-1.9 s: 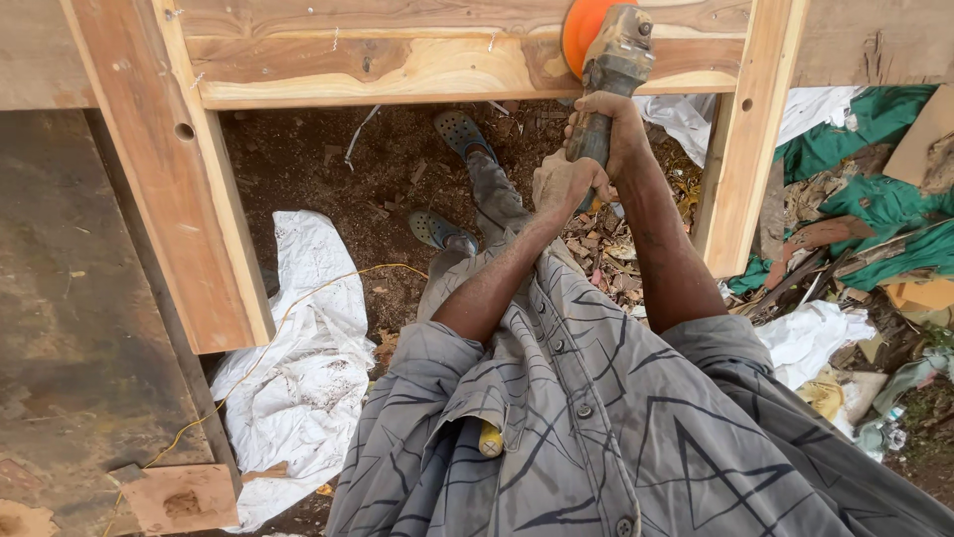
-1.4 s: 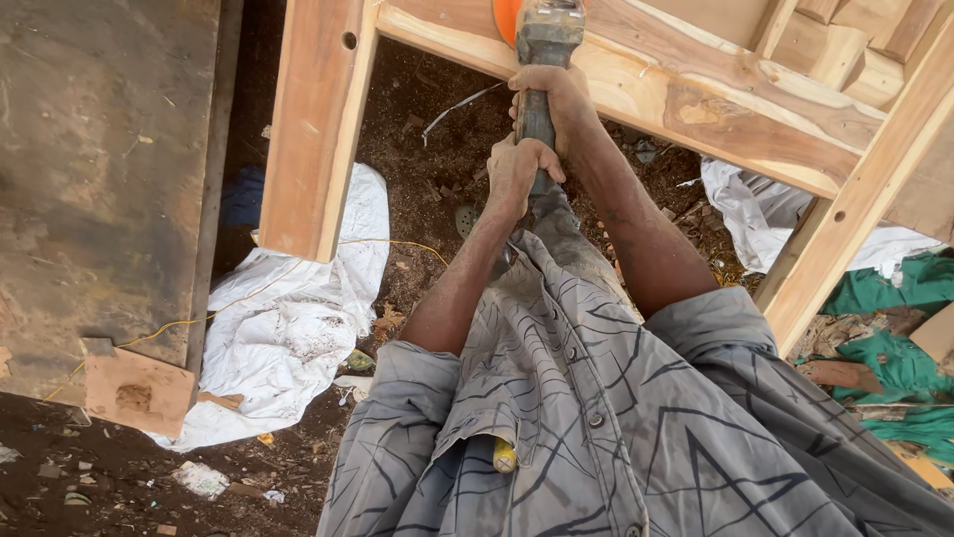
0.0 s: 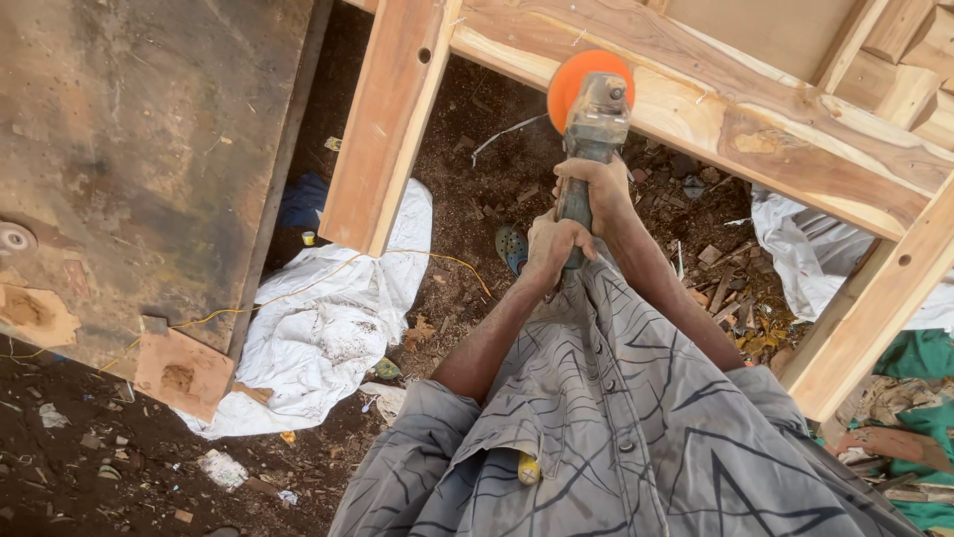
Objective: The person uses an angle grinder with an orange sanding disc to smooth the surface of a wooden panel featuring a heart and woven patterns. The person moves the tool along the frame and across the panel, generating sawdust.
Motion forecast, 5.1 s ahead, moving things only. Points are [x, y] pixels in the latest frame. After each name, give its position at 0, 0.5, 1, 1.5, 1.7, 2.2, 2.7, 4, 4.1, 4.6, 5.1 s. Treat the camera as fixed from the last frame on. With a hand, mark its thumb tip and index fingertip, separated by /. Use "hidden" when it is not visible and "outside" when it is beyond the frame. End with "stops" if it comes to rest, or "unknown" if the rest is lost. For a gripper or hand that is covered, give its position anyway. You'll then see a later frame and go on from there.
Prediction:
angle grinder with orange sanding disc: [589, 148] [448, 122] [616, 194] [356, 130] [469, 151] [427, 130] [407, 165] [548, 148] [632, 170] [504, 133] [423, 124]
left hand: [583, 244]/[582, 229] [484, 210]/[485, 200] [592, 289]/[595, 289] [385, 222]/[390, 224] [466, 264]/[477, 260] [441, 236]/[445, 237] [435, 273]/[443, 271] [554, 260]/[545, 244] [611, 281]/[595, 259] [503, 247]/[501, 229] [459, 227]/[459, 214]
right hand: [563, 168]/[566, 161] [429, 151]/[435, 142] [580, 233]/[597, 199] [361, 146]/[373, 144] [461, 166]/[472, 166] [427, 139]/[435, 145] [405, 184]/[416, 178] [522, 179]/[524, 174] [604, 188]/[599, 188] [474, 161]/[481, 157] [399, 159]/[409, 151]

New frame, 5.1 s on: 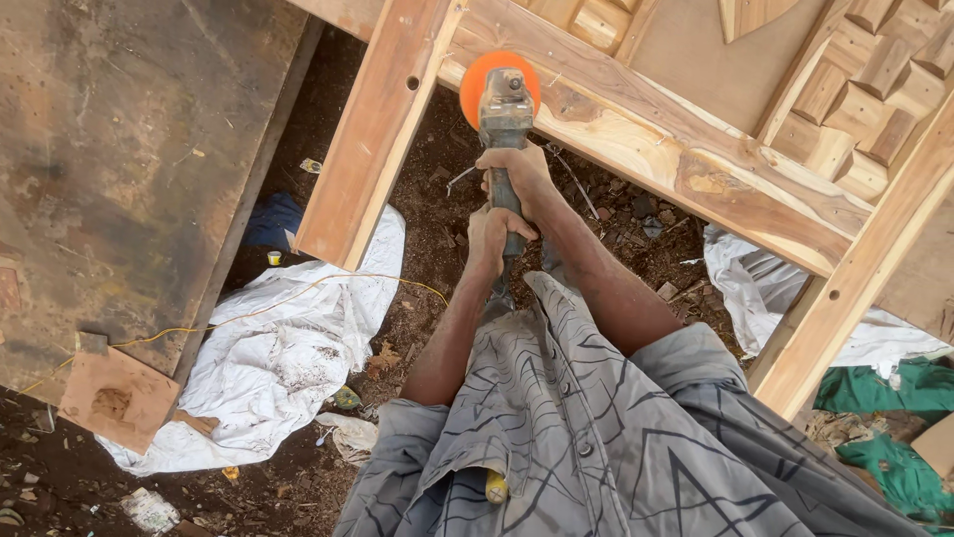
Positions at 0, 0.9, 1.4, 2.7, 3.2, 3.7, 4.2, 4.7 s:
angle grinder with orange sanding disc: [504, 137] [541, 136] [740, 214] [691, 246] [568, 201] [703, 247] [509, 176] [691, 242]
left hand: [522, 225]/[520, 215] [551, 225]/[548, 223] [722, 296]/[706, 285] [669, 322]/[662, 306] [567, 289]/[567, 281] [667, 322]/[661, 311] [522, 264]/[524, 262] [661, 321]/[655, 315]
right hand: [484, 163]/[489, 159] [530, 161]/[530, 157] [729, 228]/[719, 228] [683, 263]/[679, 256] [554, 228]/[557, 211] [685, 254]/[678, 253] [496, 206]/[502, 189] [670, 254]/[666, 251]

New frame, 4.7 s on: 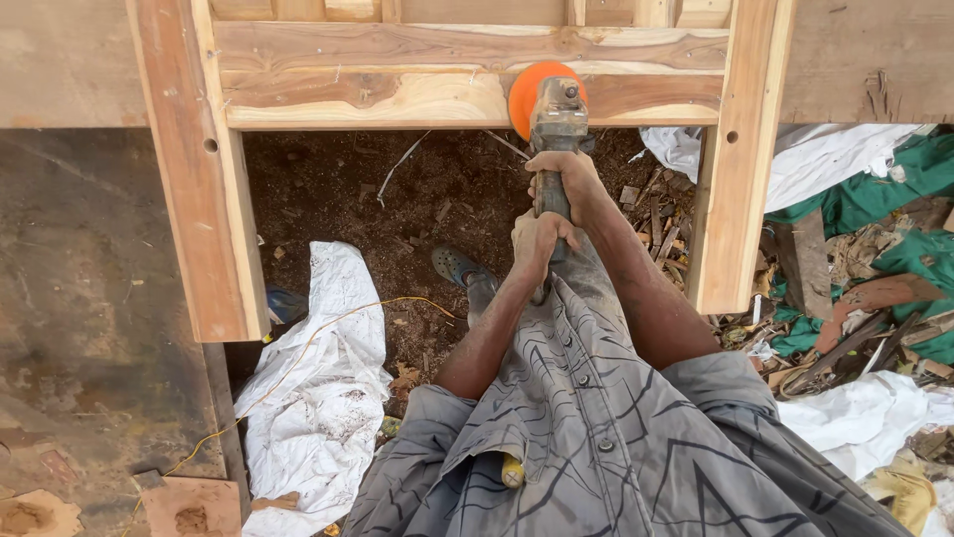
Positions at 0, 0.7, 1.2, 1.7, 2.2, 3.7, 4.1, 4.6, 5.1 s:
angle grinder with orange sanding disc: [555, 142] [448, 112] [591, 105] [703, 123] [450, 149] [483, 170] [610, 169] [431, 165] [398, 182]
left hand: [565, 235]/[561, 230] [485, 198]/[485, 193] [606, 191]/[597, 187] [682, 219]/[668, 215] [489, 233]/[488, 222] [508, 248]/[509, 243] [615, 260]/[612, 260] [466, 251]/[464, 240] [448, 265]/[449, 258]
right hand: [531, 164]/[535, 162] [432, 140]/[436, 138] [573, 124]/[574, 125] [677, 137]/[669, 140] [439, 176]/[445, 162] [466, 197]/[472, 184] [593, 187]/[591, 188] [414, 194]/[422, 174] [388, 217]/[398, 193]

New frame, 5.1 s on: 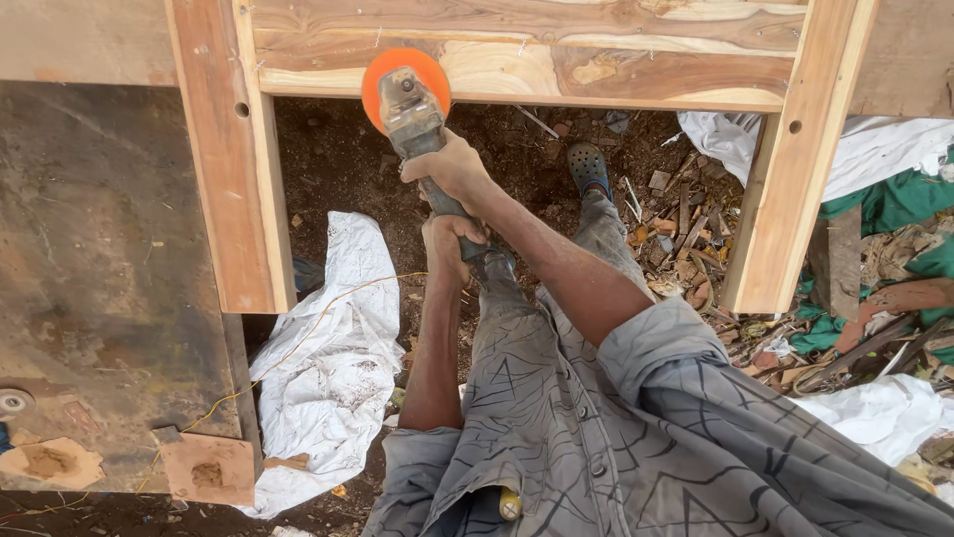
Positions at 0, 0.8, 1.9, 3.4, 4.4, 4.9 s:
angle grinder with orange sanding disc: [417, 139] [721, 125] [763, 64] [722, 55] [740, 117] [756, 234]
left hand: [471, 228]/[471, 221] [690, 215]/[679, 209] [723, 158]/[718, 158] [698, 155]/[690, 147] [682, 196]/[679, 189] [695, 278]/[683, 271]
right hand: [408, 176]/[417, 151] [701, 133]/[698, 137] [740, 74]/[728, 82] [699, 71]/[689, 77] [725, 119]/[714, 120] [736, 226]/[723, 227]

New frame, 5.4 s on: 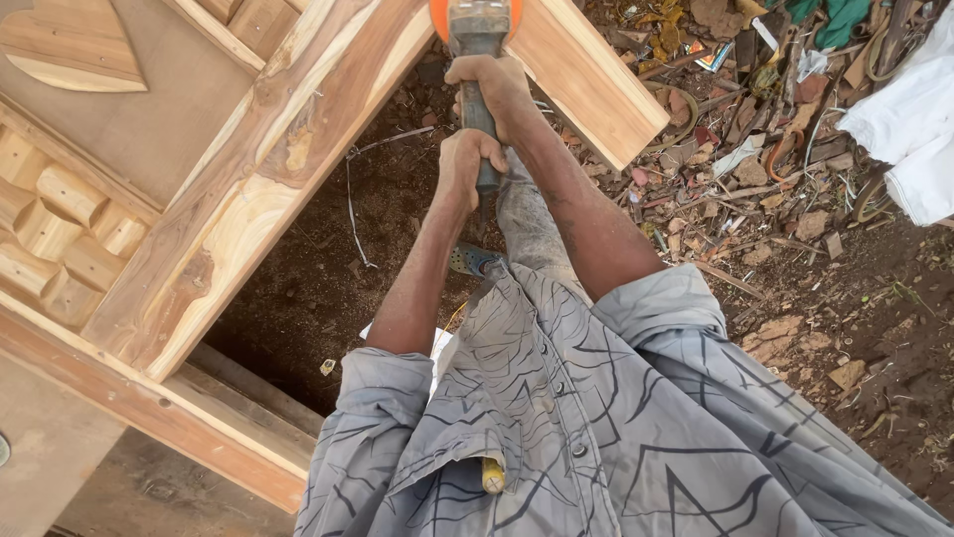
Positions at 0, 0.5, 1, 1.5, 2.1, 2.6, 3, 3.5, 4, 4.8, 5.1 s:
angle grinder with orange sanding disc: [477, 45] [599, 161] [522, 33] [615, 95] [541, 25] [626, 127] [597, 79] [620, 81] [654, 74] outside outside
left hand: [493, 158]/[497, 151] [582, 259]/[578, 249] [521, 141]/[530, 143] [595, 197]/[589, 195] [533, 127]/[541, 130] [603, 225]/[595, 219] [576, 180]/[574, 178] [590, 181]/[591, 180] [626, 176]/[620, 175] outside outside
right hand: [453, 76]/[456, 79] [576, 181]/[573, 182] [497, 61]/[495, 63] [590, 111]/[582, 118] [515, 48]/[511, 53] [601, 142]/[596, 144] [572, 96]/[570, 102] [594, 98]/[586, 105] [625, 89]/[619, 94] outside outside

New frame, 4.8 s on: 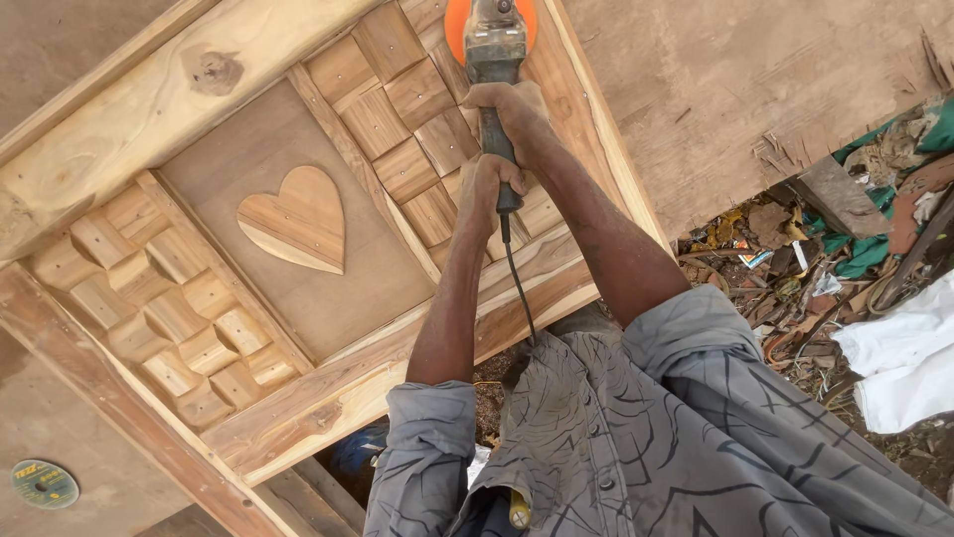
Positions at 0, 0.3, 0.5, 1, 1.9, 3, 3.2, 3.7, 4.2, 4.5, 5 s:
angle grinder with orange sanding disc: [493, 69] [521, 39] [513, 26] [528, 48] [628, 297] [555, 219] [628, 276] [598, 272] [592, 169] [637, 193] [636, 181]
left hand: [516, 175]/[518, 179] [539, 140]/[547, 153] [530, 124]/[537, 134] [542, 156]/[547, 163] [601, 384]/[596, 361] [554, 303]/[555, 303] [606, 363]/[604, 349] [588, 362]/[585, 342] [620, 260]/[620, 261] [675, 280]/[676, 286] [694, 266]/[696, 269]
right hand: [477, 94]/[478, 104] [503, 66]/[499, 70] [496, 55]/[495, 61] [507, 81]/[505, 86] [601, 312]/[599, 308] [534, 241]/[537, 231] [601, 291]/[596, 289] [574, 293]/[576, 287] [570, 195]/[568, 195] [617, 223]/[617, 215] [609, 222]/[622, 193]

